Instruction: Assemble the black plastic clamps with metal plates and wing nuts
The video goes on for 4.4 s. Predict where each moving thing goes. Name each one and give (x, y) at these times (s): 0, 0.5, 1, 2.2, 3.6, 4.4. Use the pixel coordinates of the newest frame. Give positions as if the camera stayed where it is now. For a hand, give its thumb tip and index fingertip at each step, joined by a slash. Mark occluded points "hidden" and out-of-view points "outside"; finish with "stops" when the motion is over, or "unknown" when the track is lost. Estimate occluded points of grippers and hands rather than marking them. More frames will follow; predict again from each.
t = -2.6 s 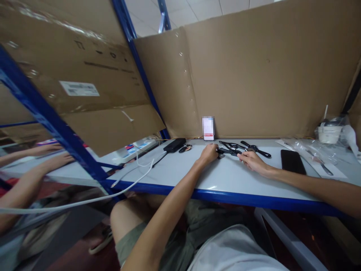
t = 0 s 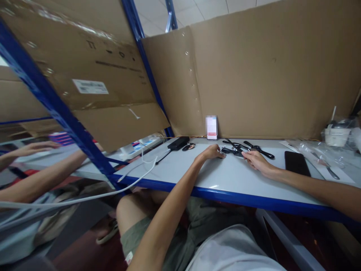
black plastic clamp assembly: (237, 149) (238, 148) (240, 144) (247, 146) (244, 147) (241, 147)
small metal plate: (221, 154) (219, 151) (230, 146) (236, 149) (241, 149) (242, 151)
left hand: (224, 157)/(221, 153) (218, 150)/(219, 148) (231, 145)/(229, 144) (240, 147)/(235, 150) (245, 150)/(241, 155) (244, 151)/(239, 153)
right hand: (241, 151)/(245, 160) (241, 152)/(247, 159) (244, 149)/(246, 156) (247, 147)/(250, 154) (245, 149)/(247, 155) (243, 150)/(245, 158)

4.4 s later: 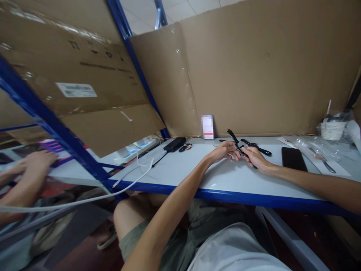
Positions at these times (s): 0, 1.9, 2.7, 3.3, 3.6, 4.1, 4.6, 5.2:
left hand: (241, 149)/(236, 151) (214, 157)/(217, 157) (219, 158)/(222, 156) (217, 157)/(224, 154) (222, 153)/(227, 149) (223, 155)/(229, 151) (232, 150)/(236, 147) (236, 149)/(240, 147)

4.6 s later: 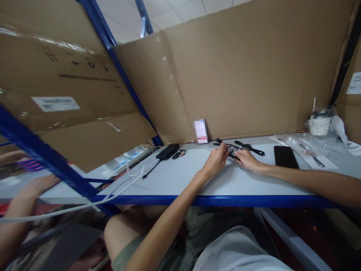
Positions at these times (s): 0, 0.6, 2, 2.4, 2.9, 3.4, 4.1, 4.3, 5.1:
black plastic clamp arm: (220, 152) (220, 152) (220, 152) (219, 152) (220, 151) (219, 150) (228, 152) (232, 154) (233, 153)
left hand: (226, 153)/(229, 149) (229, 151)/(234, 149) (210, 150)/(210, 151) (221, 153)/(214, 152) (215, 155)/(215, 151) (209, 149)/(210, 146) (226, 148)/(226, 147) (234, 150)/(229, 152) (234, 149)/(232, 155)

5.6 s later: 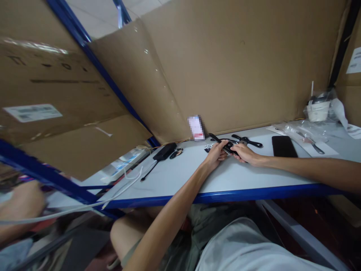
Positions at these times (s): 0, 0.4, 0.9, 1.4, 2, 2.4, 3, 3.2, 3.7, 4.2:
metal wing nut: hidden hidden hidden hidden hidden (209, 153) (209, 149) (209, 149) (229, 144) hidden
left hand: (231, 140)/(225, 147) (230, 141)/(227, 146) (230, 140)/(228, 145) (231, 140)/(228, 145) (213, 133)/(213, 142) (212, 155)/(210, 152) (209, 154)/(206, 157) (210, 148)/(208, 156) (226, 145)/(226, 148) (226, 149)/(227, 150)

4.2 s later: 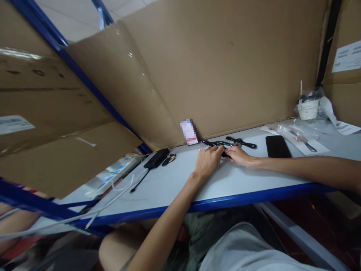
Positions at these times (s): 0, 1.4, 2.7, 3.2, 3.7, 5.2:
left hand: (220, 152)/(221, 153) (224, 153)/(224, 152) (220, 152)/(224, 150) (213, 147)/(216, 146) (214, 147)/(218, 145) (220, 151)/(221, 152)

